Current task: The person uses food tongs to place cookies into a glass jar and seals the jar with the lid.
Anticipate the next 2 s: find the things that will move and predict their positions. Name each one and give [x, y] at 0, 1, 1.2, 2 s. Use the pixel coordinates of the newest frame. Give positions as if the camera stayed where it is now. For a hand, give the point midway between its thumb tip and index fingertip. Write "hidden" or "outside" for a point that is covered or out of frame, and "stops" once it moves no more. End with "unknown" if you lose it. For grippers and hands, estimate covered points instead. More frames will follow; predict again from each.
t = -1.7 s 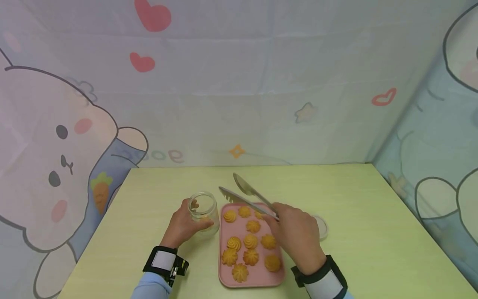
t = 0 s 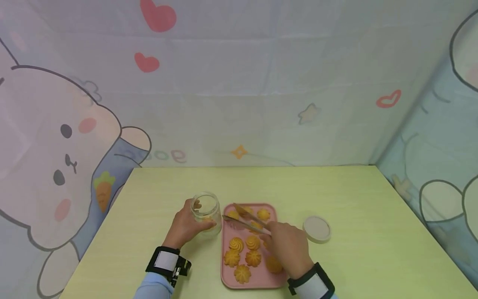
metal food tongs: [252, 222] [251, 221] [252, 221] [257, 207]
golden swirl cookie: [232, 215] [233, 214] [234, 213] [236, 195]
right hand: [269, 230] [267, 231] [268, 230] [272, 214]

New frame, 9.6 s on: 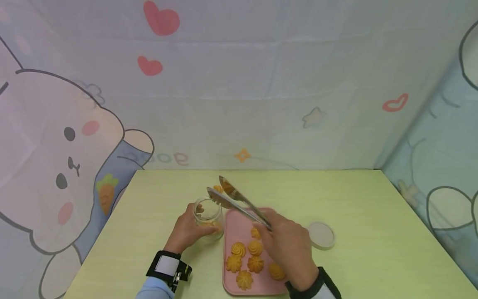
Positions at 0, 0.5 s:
metal food tongs: [243, 205] [232, 209]
golden swirl cookie: [218, 189] [208, 195]
right hand: [261, 213] [255, 223]

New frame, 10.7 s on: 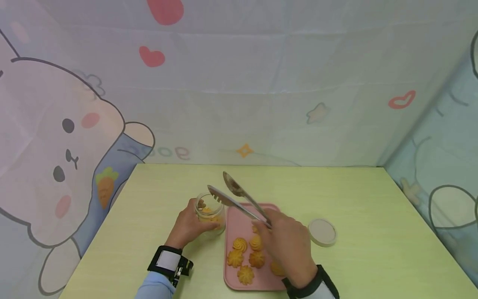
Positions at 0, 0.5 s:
metal food tongs: [243, 203] [260, 205]
right hand: [262, 214] [276, 217]

